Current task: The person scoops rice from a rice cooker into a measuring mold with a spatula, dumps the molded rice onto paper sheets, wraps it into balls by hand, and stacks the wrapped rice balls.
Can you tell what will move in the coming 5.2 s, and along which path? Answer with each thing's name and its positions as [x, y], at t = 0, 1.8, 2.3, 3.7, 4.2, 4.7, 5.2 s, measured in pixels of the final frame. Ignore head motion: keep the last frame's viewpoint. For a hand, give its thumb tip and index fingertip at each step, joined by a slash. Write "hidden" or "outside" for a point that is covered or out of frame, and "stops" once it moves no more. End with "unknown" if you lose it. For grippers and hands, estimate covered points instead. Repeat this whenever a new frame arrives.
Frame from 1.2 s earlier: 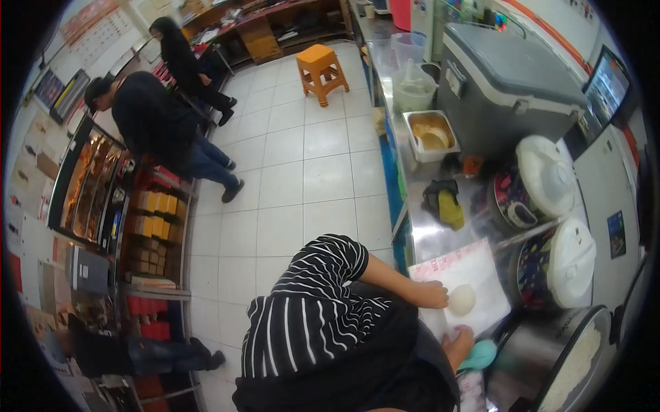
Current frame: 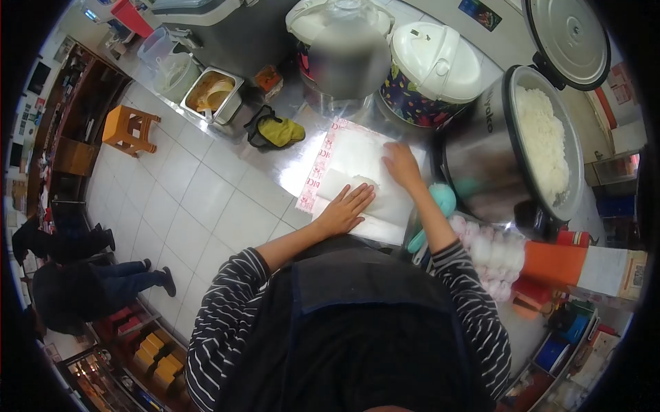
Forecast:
white wrapping paper sheet: [363, 175] [360, 170] [370, 167] [367, 177] [382, 178] [376, 182] [370, 175]
left hand: [362, 220]/[374, 194] [346, 207]/[346, 196] [354, 189]/[354, 173] [356, 188]/[346, 184] [362, 185]/[361, 178] [364, 189]/[364, 183] [364, 182]/[357, 171]
right hand: [386, 162]/[391, 154] [360, 194]/[361, 189] [369, 190]/[370, 186] [361, 186]/[361, 183] [374, 182]/[374, 179] [381, 182]/[380, 180] [377, 180]/[379, 169]

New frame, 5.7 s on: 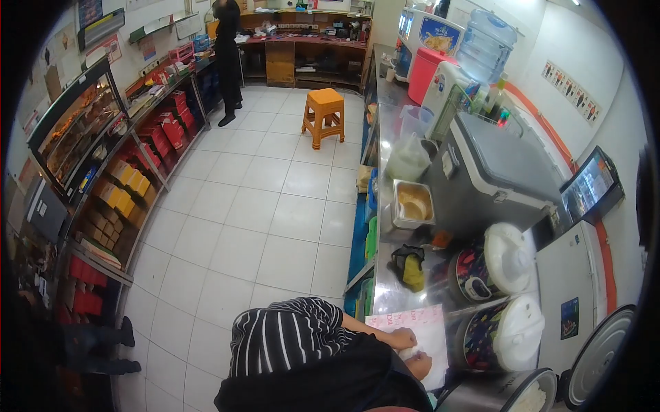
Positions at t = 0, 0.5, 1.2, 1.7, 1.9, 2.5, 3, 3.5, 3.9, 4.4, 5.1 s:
teal rice mold scoop: hidden hidden hidden [414, 404] [414, 404] [414, 404] [414, 404] [418, 405] outside outside [525, 411]
white rice spatula: hidden hidden hidden hidden hidden hidden hidden hidden [414, 404] [406, 407] [429, 338]
white wrapping paper sheet: [408, 353] hidden hidden [409, 343] [429, 372] outside outside hidden hidden hidden outside
right hand: [414, 357]/[419, 354] [413, 349]/[420, 348] [415, 344]/[424, 344] [409, 351]/[422, 350] [421, 374]/[435, 374] outside outside [411, 406]/outside [421, 394]/[434, 394] outside outside

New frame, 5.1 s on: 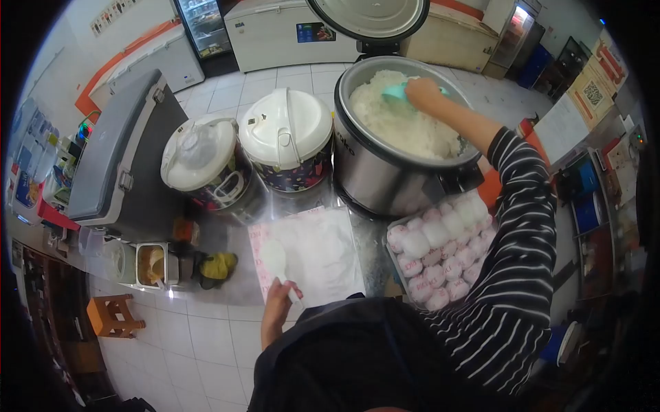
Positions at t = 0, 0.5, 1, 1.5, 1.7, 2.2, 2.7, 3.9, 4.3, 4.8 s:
teal rice mold scoop: [397, 93] [405, 138] [437, 98] [444, 94] [435, 102] [456, 105] [471, 131] [322, 232] [361, 245] [357, 248]
white rice spatula: [274, 262] [257, 256] [336, 131] [419, 97] [417, 102] [414, 75] [407, 63] [306, 250] hidden hidden
molded rice ball: hidden hidden [432, 91] [441, 81] [434, 89] [461, 105] [490, 138] [296, 261] stops
left hand: [289, 282]/[293, 282] [270, 281]/[268, 276] [318, 160]/[323, 176] [395, 108]/[389, 125] [396, 115]/[391, 130] [394, 89]/[395, 101] [376, 74]/[373, 68] [310, 283]/[303, 266] [324, 303]/[327, 291] [319, 293]/[318, 290]
right hand: [414, 92]/[416, 91] [430, 134]/[431, 131] [448, 111]/[446, 120] [453, 110]/[451, 116] [453, 115]/[445, 112] [466, 123]/[465, 132] [478, 165]/[471, 169] [324, 268]/[348, 232] [373, 273]/[376, 243] [340, 289]/[339, 282]

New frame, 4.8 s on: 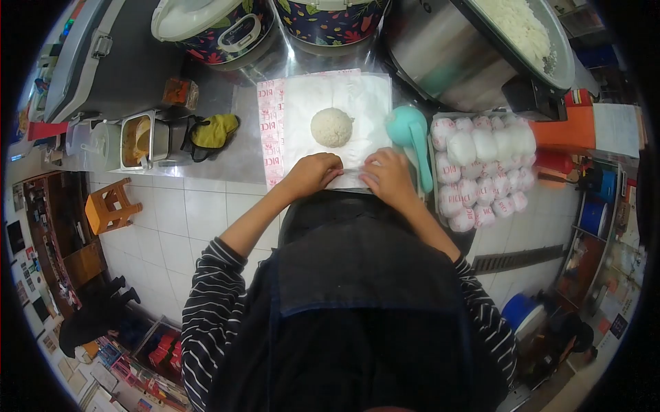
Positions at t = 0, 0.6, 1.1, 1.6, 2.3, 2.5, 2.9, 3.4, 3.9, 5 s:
white wrapping paper sheet: [338, 134] [339, 136] [336, 130] [338, 124] [338, 121] [338, 120] [335, 130] [331, 134] [336, 130] [322, 147]
left hand: [339, 177]/[338, 172] [321, 185]/[323, 184] [301, 169]/[297, 163] [289, 156]/[285, 155] [288, 175]/[286, 169] [287, 162]/[281, 144] [282, 178]/[289, 171] [329, 180]/[332, 153] [319, 153]/[317, 127] [295, 167]/[301, 151]
right hand: [367, 176]/[368, 167] [354, 188]/[358, 183] [354, 171]/[356, 170] [355, 169]/[358, 168] [311, 147]/[315, 148] [302, 157]/[306, 150] [355, 174]/[352, 166] [352, 137]/[359, 136] [333, 115]/[329, 105] [343, 149]/[341, 141]

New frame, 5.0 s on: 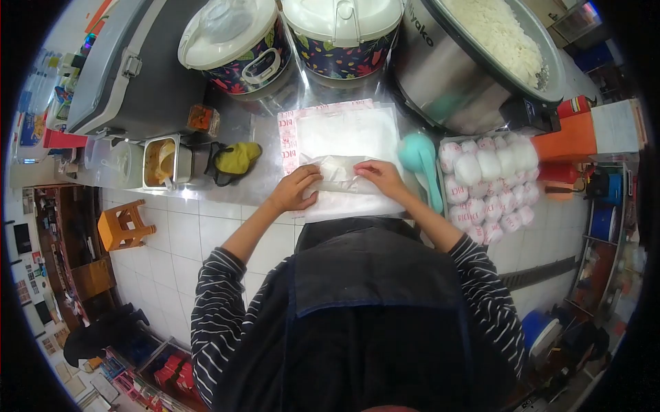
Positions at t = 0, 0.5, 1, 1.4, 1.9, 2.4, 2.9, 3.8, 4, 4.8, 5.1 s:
teal rice mold scoop: [419, 157] [419, 157] [419, 157] [419, 157] [419, 157] [419, 157] [419, 157] [419, 157] [419, 157] [415, 150] [524, 2]
white wrapping paper sheet: [338, 174] [338, 170] [344, 162] [339, 162] [336, 176] [335, 157] [340, 146] [522, 182] [534, 187] stops
left hand: [314, 192]/[321, 178] [321, 189]/[321, 170] [322, 173]/[320, 173] [322, 173]/[323, 154] [326, 190]/[326, 182] [326, 157]/[318, 161] [337, 158]/[336, 155] [341, 157]/[336, 139] [351, 167]/[340, 138] [429, 206]/[430, 207] [441, 204]/[444, 203]
right hand: [359, 175]/[356, 168] [361, 180]/[358, 175] [368, 160]/[372, 152] [360, 167]/[358, 156] [358, 182]/[356, 177] [345, 152]/[350, 154] [349, 155]/[349, 148] [519, 178]/[516, 177] [537, 185]/[536, 190] [466, 166]/[472, 137] [549, 27]/[549, 23]

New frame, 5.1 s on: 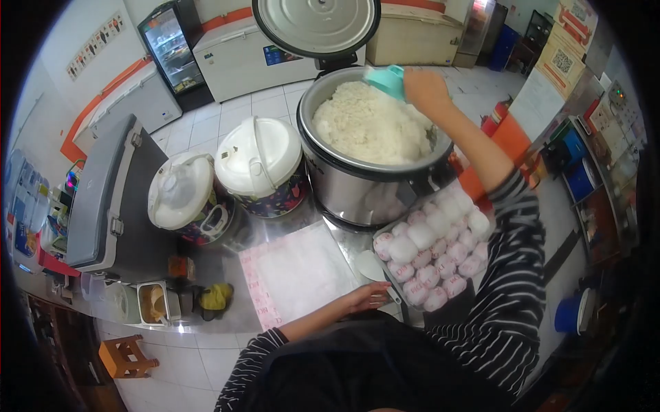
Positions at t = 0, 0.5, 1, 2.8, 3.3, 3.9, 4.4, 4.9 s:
teal rice mold scoop: [387, 81] [366, 143] [369, 148] [438, 98] [320, 248] [303, 256] [357, 245] [356, 248]
white rice spatula: [371, 268] [357, 266] [327, 270] hidden [229, 196] [250, 268] [345, 255] [338, 266]
molded rice ball: hidden hidden [366, 152] [436, 95] [318, 247] [301, 277] stops
left hand: [386, 288]/[392, 285] [383, 281]/[384, 282] [334, 288]/[338, 284] [330, 103]/[325, 105] [230, 220]/[230, 220] [268, 297]/[253, 286] [316, 321]/[318, 309] [316, 320]/[316, 312]
right hand: [411, 92]/[411, 87] [389, 139]/[391, 140] [393, 149]/[393, 143] [456, 120]/[454, 126] [343, 255]/[330, 240] [317, 277]/[317, 247] [364, 276]/[357, 247] [340, 308]/[336, 303]

